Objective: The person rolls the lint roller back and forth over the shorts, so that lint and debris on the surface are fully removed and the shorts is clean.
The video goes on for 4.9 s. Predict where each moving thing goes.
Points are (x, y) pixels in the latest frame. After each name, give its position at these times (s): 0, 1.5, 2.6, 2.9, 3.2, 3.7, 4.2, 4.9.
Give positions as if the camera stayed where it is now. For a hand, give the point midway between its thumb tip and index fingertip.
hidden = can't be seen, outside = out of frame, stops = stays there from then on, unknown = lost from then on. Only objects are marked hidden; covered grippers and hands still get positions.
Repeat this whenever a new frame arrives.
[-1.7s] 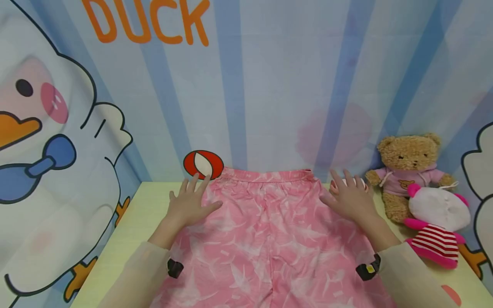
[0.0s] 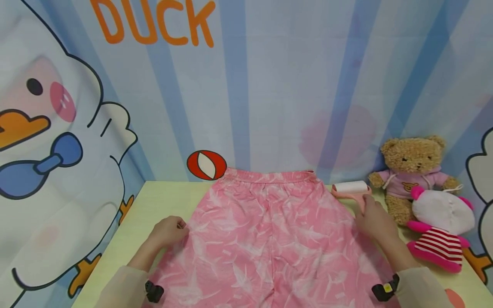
pink-handled lint roller: (352, 192) (250, 209) (178, 266) (184, 266) (200, 270) (233, 279) (258, 286) (249, 285)
left hand: (191, 225) (175, 253) (171, 255) stops
right hand: (353, 200) (264, 212) (201, 258) (206, 260) (222, 263) (253, 273) (278, 280) (271, 278)

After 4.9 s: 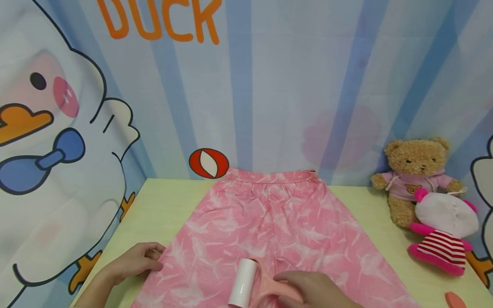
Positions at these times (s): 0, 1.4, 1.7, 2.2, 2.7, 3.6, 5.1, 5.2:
pink-handled lint roller: (251, 285) (183, 266) (178, 265) (187, 245) (198, 225) (214, 227) (274, 239) (271, 239)
right hand: (272, 278) (205, 257) (200, 257) (208, 240) (215, 221) (230, 220) (291, 236) (289, 235)

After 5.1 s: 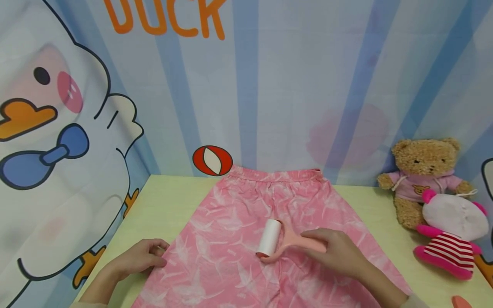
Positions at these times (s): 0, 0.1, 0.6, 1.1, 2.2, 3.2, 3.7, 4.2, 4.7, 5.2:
pink-handled lint roller: (277, 239) (274, 238) (250, 230) (225, 225) (217, 203) (234, 192) (252, 195) (270, 200) (277, 200) (255, 197)
right hand: (295, 235) (293, 235) (269, 226) (244, 219) (237, 203) (248, 191) (267, 194) (286, 199) (294, 199) (271, 195)

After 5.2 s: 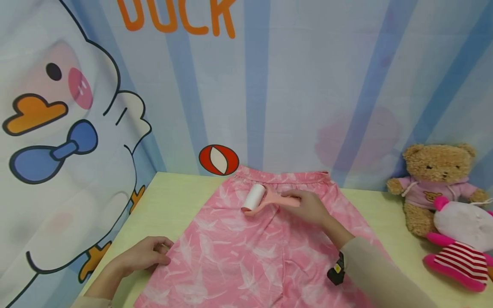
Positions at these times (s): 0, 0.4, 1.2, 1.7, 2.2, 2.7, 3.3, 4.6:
pink-handled lint roller: (260, 198) (244, 195) (252, 179) (293, 188) (300, 198) (300, 201) (320, 201) (362, 211)
right hand: (277, 197) (259, 192) (271, 181) (311, 189) (317, 194) (316, 197) (335, 197) (374, 204)

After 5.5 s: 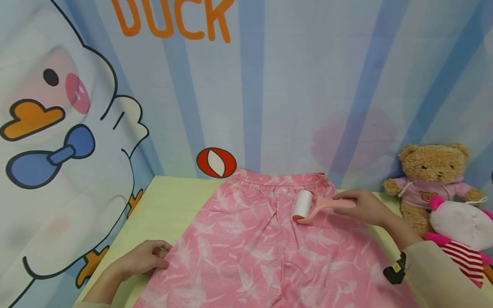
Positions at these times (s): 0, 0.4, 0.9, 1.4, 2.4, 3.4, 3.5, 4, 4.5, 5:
pink-handled lint roller: (310, 205) (298, 203) (299, 206) (294, 232) (319, 236) (379, 241) (383, 241) (366, 239) (332, 237) (308, 233)
right hand: (326, 200) (315, 199) (317, 203) (314, 224) (339, 228) (394, 233) (397, 233) (383, 231) (351, 228) (327, 225)

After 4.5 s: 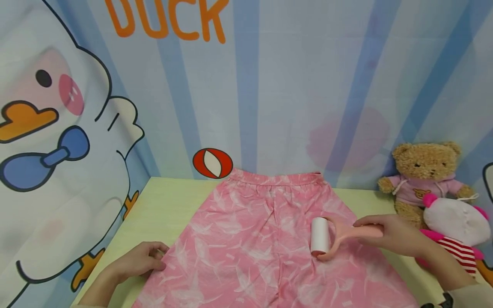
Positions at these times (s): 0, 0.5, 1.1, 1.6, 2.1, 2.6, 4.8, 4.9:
pink-handled lint roller: (328, 235) (304, 232) (295, 230) (296, 260) (299, 282) (300, 282) (399, 284) (395, 283)
right hand: (347, 227) (324, 224) (314, 224) (320, 249) (324, 269) (324, 272) (423, 276) (417, 275)

